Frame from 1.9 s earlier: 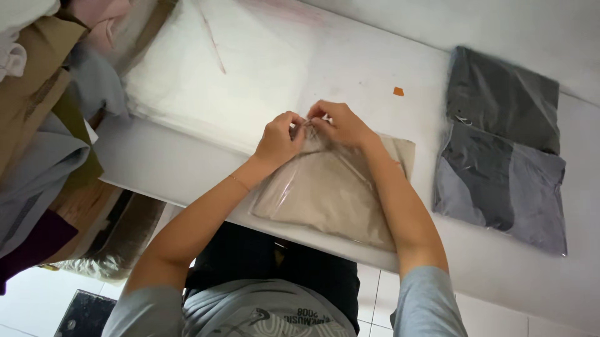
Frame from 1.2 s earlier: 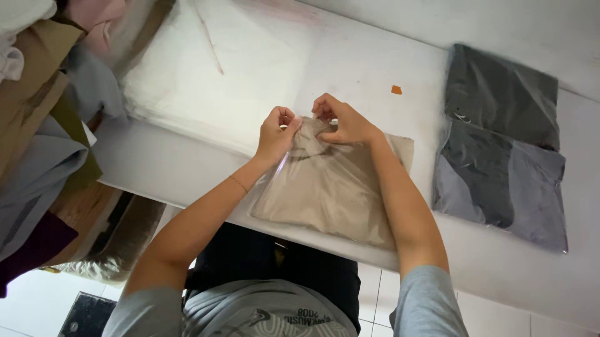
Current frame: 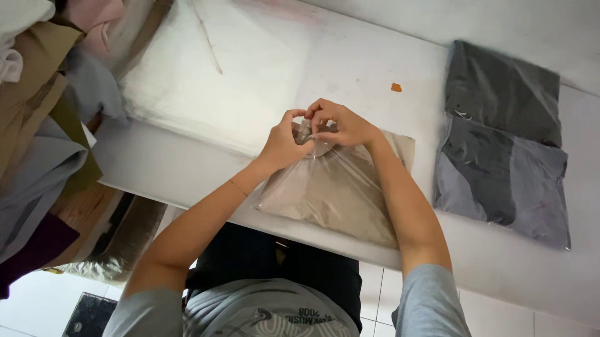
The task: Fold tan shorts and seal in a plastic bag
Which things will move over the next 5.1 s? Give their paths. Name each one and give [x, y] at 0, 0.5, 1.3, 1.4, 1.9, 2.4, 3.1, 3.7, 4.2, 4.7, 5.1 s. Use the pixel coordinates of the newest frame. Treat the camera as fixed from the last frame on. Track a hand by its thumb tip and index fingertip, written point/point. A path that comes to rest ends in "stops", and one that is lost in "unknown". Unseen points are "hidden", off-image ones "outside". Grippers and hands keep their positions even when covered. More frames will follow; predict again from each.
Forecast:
tan shorts in a clear plastic bag: [336, 185] [338, 184] [336, 184] [336, 183] [335, 183] [334, 172] [331, 168] stops
left hand: [311, 145]/[303, 117] [309, 138]/[309, 125] [319, 145]/[313, 132] [316, 141]/[310, 135] [304, 128]/[299, 105] [319, 164]/[314, 136] [283, 119]/[288, 106] [290, 106]/[289, 107] [306, 117]/[292, 96] [310, 90]/[298, 108] [309, 122]/[289, 114]
right hand: [312, 137]/[314, 135] [319, 134]/[314, 117] [332, 118]/[328, 116] [325, 117]/[325, 115] [322, 107]/[329, 115] [333, 99]/[340, 101] [355, 143]/[366, 122] stops

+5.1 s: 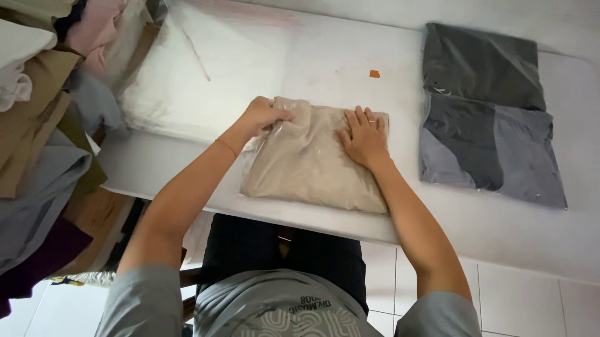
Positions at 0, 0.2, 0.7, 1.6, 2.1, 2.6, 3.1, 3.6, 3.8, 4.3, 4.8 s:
left hand: [295, 117]/[277, 112] [301, 114]/[281, 109] [298, 114]/[270, 110] [320, 144]/[323, 125] [311, 144]/[302, 124] [274, 112]/[264, 100] [277, 113]/[259, 106] [277, 101]/[272, 105] [273, 96]/[271, 107] [280, 114]/[265, 105] [265, 123]/[250, 89]

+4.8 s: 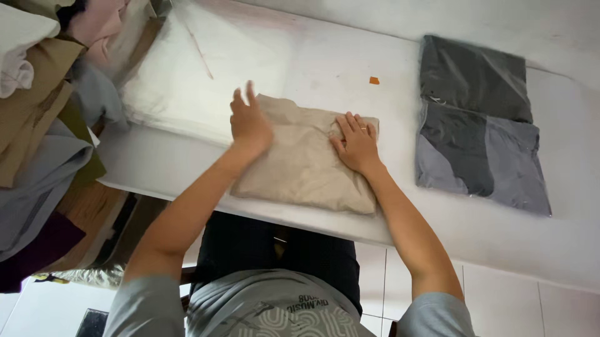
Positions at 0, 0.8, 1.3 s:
left hand: [265, 122]/[251, 88] [287, 147]/[282, 135] [265, 125]/[257, 125]

